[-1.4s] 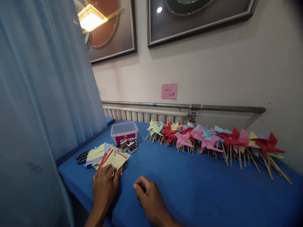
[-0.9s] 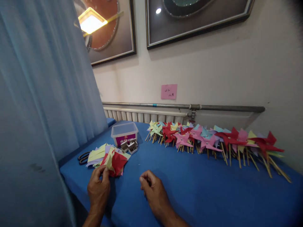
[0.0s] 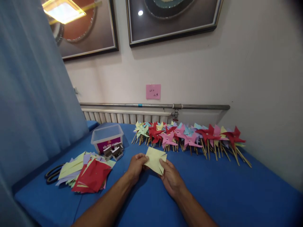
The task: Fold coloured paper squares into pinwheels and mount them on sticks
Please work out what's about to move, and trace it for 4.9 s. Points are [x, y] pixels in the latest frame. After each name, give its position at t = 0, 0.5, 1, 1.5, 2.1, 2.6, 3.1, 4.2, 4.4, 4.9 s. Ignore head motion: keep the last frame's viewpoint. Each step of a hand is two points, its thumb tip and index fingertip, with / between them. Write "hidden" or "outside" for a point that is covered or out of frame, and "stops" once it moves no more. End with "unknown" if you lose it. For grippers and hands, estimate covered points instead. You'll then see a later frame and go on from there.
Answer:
pale yellow pinwheel paper: [156, 160] [155, 162] [157, 164] [158, 163] [152, 164] [152, 167] stops
left hand: [150, 157]/[148, 160] [149, 157]/[146, 158] [149, 161]/[152, 161] [150, 161]/[152, 160] [152, 161]/[145, 164] [153, 163]/[146, 165] [152, 163]/[147, 165] [153, 164]/[148, 165] [154, 164]/[147, 166] [156, 164]/[149, 166]
right hand: [158, 157]/[155, 154] [154, 158]/[151, 157] [156, 157]/[153, 158] [154, 160]/[155, 157] [155, 158]/[151, 158] [154, 159]/[154, 160] [152, 161]/[155, 160] stops

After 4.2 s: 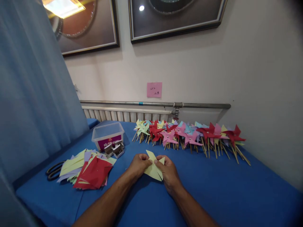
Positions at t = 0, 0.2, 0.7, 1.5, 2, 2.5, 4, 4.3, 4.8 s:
pale yellow pinwheel paper: [154, 166] [154, 166] [155, 166] [151, 162] [153, 163] [154, 163] [150, 157] stops
right hand: [153, 159]/[157, 159] [153, 160]/[158, 158] [154, 160]/[157, 158] [152, 159]/[152, 156] [154, 159]/[156, 156] [154, 159]/[156, 156] [154, 160]/[153, 165] [153, 160]/[153, 166] [153, 157]/[155, 155]

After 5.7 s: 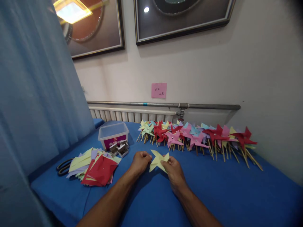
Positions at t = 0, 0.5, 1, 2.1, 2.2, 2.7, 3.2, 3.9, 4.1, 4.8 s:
left hand: [153, 155]/[151, 160] [122, 147]/[122, 149] [122, 150]/[122, 152] [139, 160]/[141, 162] [138, 159]/[141, 161] [140, 161]/[142, 162] [139, 163]/[141, 165] [157, 161]/[157, 163] stops

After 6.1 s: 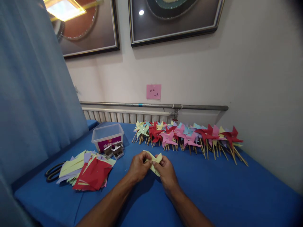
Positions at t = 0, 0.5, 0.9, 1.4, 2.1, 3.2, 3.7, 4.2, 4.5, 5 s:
thin wooden stick: hidden hidden hidden hidden hidden hidden [115, 136] [110, 127] [110, 126] [130, 146]
left hand: [151, 162]/[150, 161] [154, 162]/[149, 161] [154, 162]/[151, 162] [155, 162]/[151, 162] [116, 128]/[115, 130] unknown
right hand: [152, 160]/[155, 156] [152, 161]/[155, 157] [151, 161]/[151, 158] [150, 161]/[151, 159] [150, 162]/[152, 162] [150, 163]/[151, 163] [150, 163]/[150, 162] [150, 162]/[151, 161] [150, 161]/[151, 161] [154, 159]/[155, 159]

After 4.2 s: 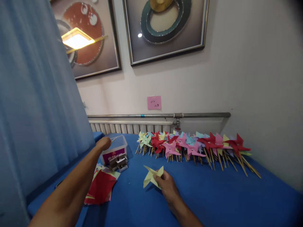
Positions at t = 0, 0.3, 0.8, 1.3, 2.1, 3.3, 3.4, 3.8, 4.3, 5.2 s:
thin wooden stick: [114, 139] [114, 138] [133, 158] [140, 165] hidden hidden hidden hidden hidden hidden
left hand: [112, 141]/[110, 144] [112, 142]/[112, 144] [134, 152]/[132, 151] [143, 162]/[142, 162] [153, 176]/[152, 179] [155, 176]/[152, 182] stops

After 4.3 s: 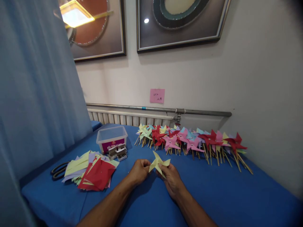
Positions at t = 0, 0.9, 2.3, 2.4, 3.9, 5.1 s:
pale yellow pinwheel paper: [159, 163] [158, 164] [159, 164] [159, 164] [159, 164] [166, 160]
left hand: [155, 166]/[151, 170] [156, 167]/[151, 171] [158, 168]/[151, 173] [157, 168]/[152, 173] [158, 169]/[152, 173] [150, 172]/[152, 173]
right hand: [156, 162]/[159, 162] [156, 163]/[158, 163] [157, 163]/[159, 163] [157, 162]/[159, 162] [158, 162]/[158, 161] [166, 159]/[166, 158]

